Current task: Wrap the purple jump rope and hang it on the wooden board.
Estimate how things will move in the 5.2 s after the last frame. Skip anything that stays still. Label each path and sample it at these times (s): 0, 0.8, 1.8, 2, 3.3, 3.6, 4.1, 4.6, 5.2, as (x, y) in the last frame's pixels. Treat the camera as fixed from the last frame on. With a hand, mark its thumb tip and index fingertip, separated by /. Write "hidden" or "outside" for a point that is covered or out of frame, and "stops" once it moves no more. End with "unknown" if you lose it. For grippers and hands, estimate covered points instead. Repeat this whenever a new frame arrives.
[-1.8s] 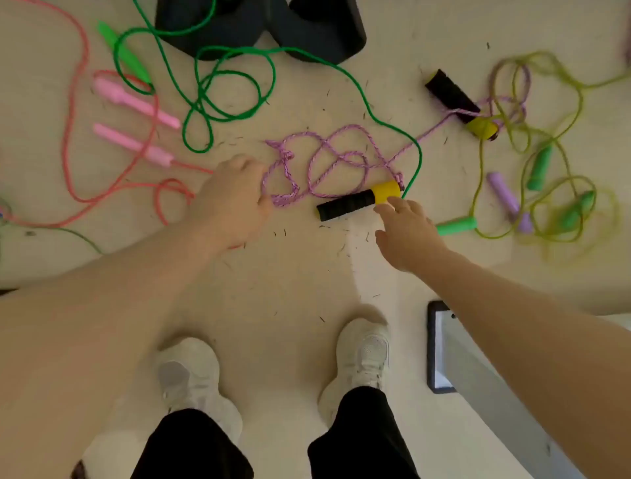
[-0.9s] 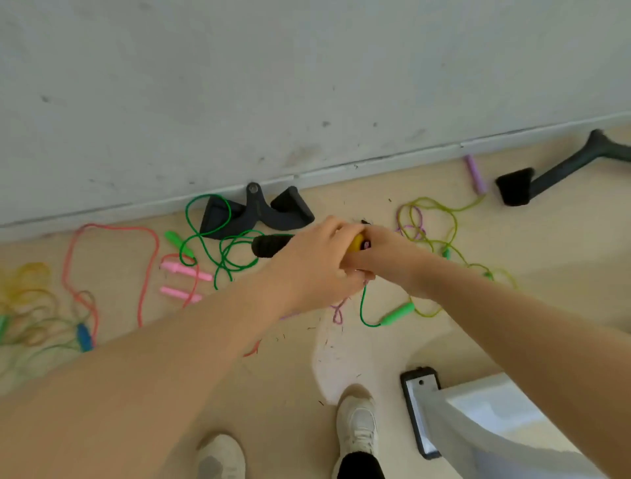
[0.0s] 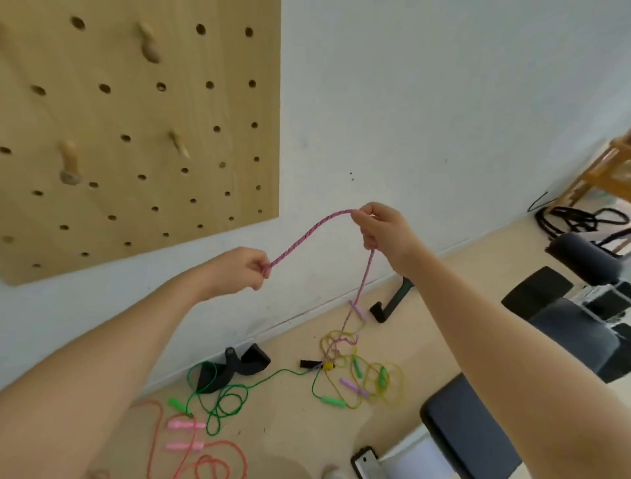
purple jump rope with black and yellow handles: (367, 265) (351, 290) (352, 237) (345, 232) (337, 216) (313, 209) (282, 243) (224, 251) (257, 236)
left hand: (256, 279)/(265, 280) (295, 213)/(285, 195) (317, 195)/(342, 205) (322, 180)/(332, 202) (341, 177)/(369, 190) (333, 161)/(359, 158) (281, 232)/(287, 227) (199, 187)/(218, 184) (259, 186)/(313, 188)
right hand: (351, 213)/(359, 225) (360, 276)/(373, 285) (349, 188)/(374, 205) (348, 179)/(365, 199) (349, 175)/(364, 181) (330, 208)/(331, 223) (312, 185)/(318, 196) (264, 270)/(271, 284) (271, 212)/(275, 232)

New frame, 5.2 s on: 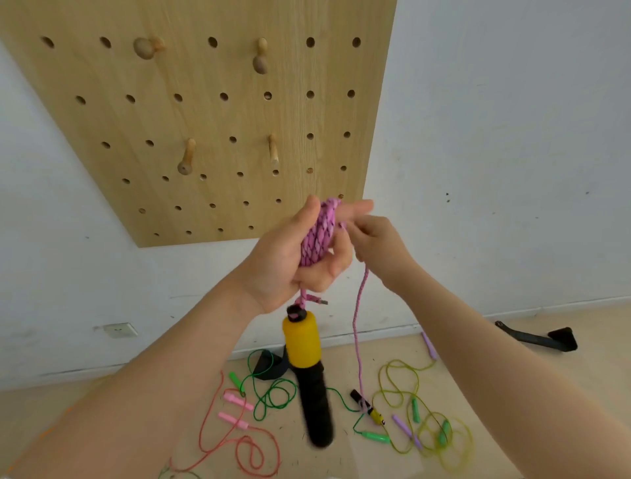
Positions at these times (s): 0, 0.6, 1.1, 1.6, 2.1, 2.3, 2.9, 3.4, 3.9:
purple jump rope with black and yellow handles: (315, 247) (294, 304) (263, 297) (222, 339) (229, 307) (233, 327) (315, 290) (342, 307) (357, 306)
left hand: (318, 198)/(379, 208) (305, 279)/(318, 309) (273, 267)/(272, 291) (229, 287)/(240, 347) (234, 240)/(240, 268) (255, 266)/(249, 294) (315, 218)/(323, 261) (340, 256)/(347, 315) (361, 260)/(383, 282)
right hand: (338, 225)/(338, 247) (310, 278)/(325, 285) (285, 312)/(286, 333) (242, 286)/(247, 307) (258, 322)/(263, 344) (244, 365)/(262, 365) (328, 294)/(323, 308) (369, 261)/(374, 273) (378, 325)/(369, 332)

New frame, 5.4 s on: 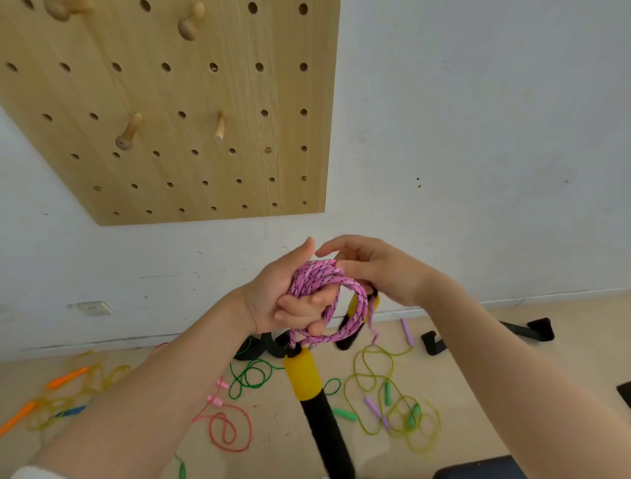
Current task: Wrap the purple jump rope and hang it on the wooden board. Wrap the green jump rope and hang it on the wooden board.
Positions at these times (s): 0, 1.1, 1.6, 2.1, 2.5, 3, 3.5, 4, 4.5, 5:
purple jump rope with black and yellow handles: (323, 296) (290, 257) (204, 204) (203, 83) (228, 58) (224, 58) (227, 61) (227, 48) (234, 133) (234, 133)
left hand: (322, 235)/(324, 301) (288, 258)/(282, 244) (159, 166)/(155, 152) (124, 17)/outside outside (186, 17)/outside (187, 8)/outside (197, 36)/outside (180, 126)/(192, 115) (316, 270)/(325, 269)
right hand: (326, 267)/(315, 260) (269, 259)/(265, 255) (163, 165)/(167, 174) (162, 20)/(159, 18) outside (208, 13)/(207, 0) (220, 30)/outside (206, 46)/outside (249, 145)/(246, 135) (364, 287)/(358, 288)

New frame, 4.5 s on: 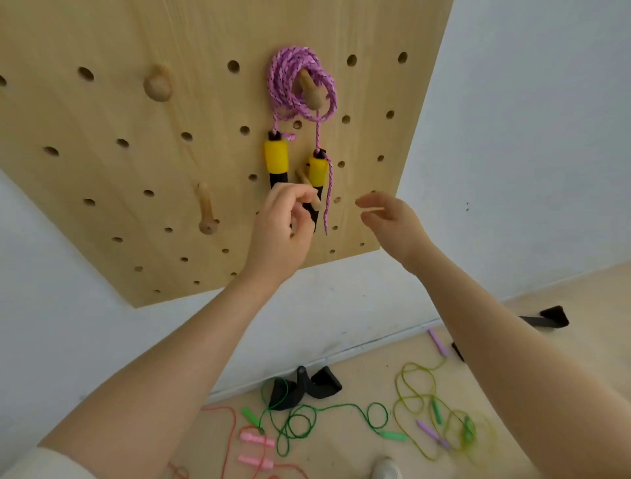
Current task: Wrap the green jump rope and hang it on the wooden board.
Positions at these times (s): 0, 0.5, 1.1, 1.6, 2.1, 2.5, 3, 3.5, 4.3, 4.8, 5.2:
olive green jump rope with lilac handles: (422, 400) (422, 400) (422, 400) (422, 400) (419, 397) (448, 369) (555, 299) (541, 298) (431, 319) (399, 392) (374, 417)
left hand: (303, 209)/(315, 193) (423, 330)/(431, 326) (420, 367)/(424, 368) (389, 376)/(395, 375) (386, 366)/(394, 364) (448, 339)/(453, 347) (502, 285)/(512, 298) (530, 264)/(545, 281) (309, 352)/(305, 347) (354, 322)/(380, 323) (347, 359)/(366, 377)
right hand: (365, 213)/(354, 201) (473, 338)/(466, 340) (484, 398)/(481, 400) (435, 381)/(435, 372) (427, 370)/(424, 367) (455, 363)/(453, 356) (539, 284)/(540, 278) (531, 305)/(504, 291) (484, 312)/(492, 319) (421, 377)/(415, 392) (442, 432)/(439, 456)

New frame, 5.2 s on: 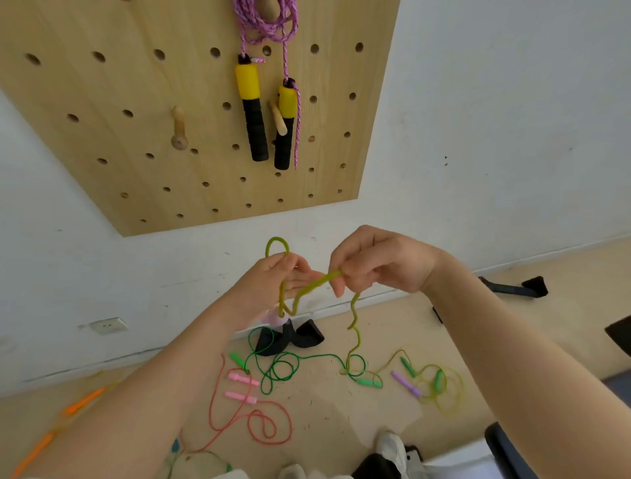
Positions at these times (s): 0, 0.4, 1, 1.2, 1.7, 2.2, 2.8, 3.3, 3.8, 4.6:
olive green jump rope with lilac handles: (306, 289) (319, 260) (317, 280) (332, 281) (323, 251) (283, 264) (258, 286) (298, 269) (327, 233) (313, 233)
left hand: (296, 258)/(311, 273) (308, 241)/(324, 284) (301, 222)/(312, 234) (324, 232)/(325, 246) (322, 218)/(337, 229) (266, 216)/(265, 241) (267, 241)/(292, 257) (309, 227)/(308, 269) (336, 193)/(339, 195) (330, 218)/(332, 221)
right hand: (342, 273)/(336, 290) (382, 203)/(378, 215) (324, 321)/(326, 323) (347, 289)/(354, 297) (327, 221)/(340, 217) (312, 231)/(322, 252) (275, 303)/(292, 314) (310, 244)/(314, 236) (333, 250)/(338, 265) (319, 236)/(330, 218)

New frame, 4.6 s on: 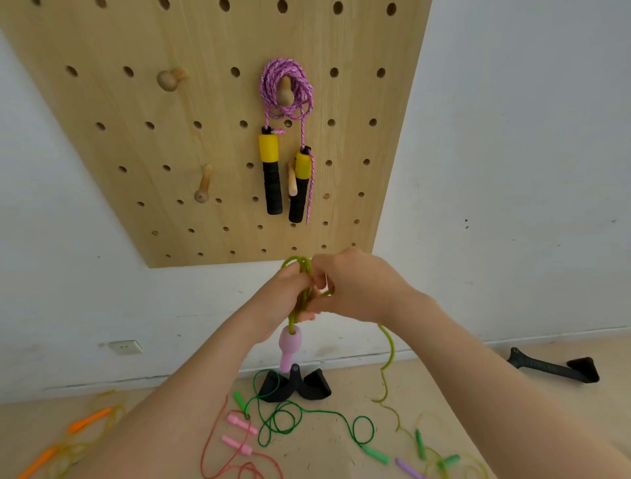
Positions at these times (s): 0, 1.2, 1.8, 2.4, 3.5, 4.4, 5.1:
olive green jump rope with lilac handles: (300, 296) (223, 284) (231, 315) (223, 298) (240, 338) (229, 339) (191, 292)
left hand: (319, 282)/(322, 285) (201, 233)/(210, 248) (253, 281)/(253, 302) (213, 250)/(225, 266) (249, 316)/(253, 326) (212, 295)/(215, 317) (160, 246)/(159, 261)
right hand: (303, 300)/(317, 283) (256, 309)/(247, 313) (245, 291)/(267, 286) (266, 303)/(272, 328) (255, 259)/(262, 265) (225, 295)/(232, 277) (274, 318)/(274, 336)

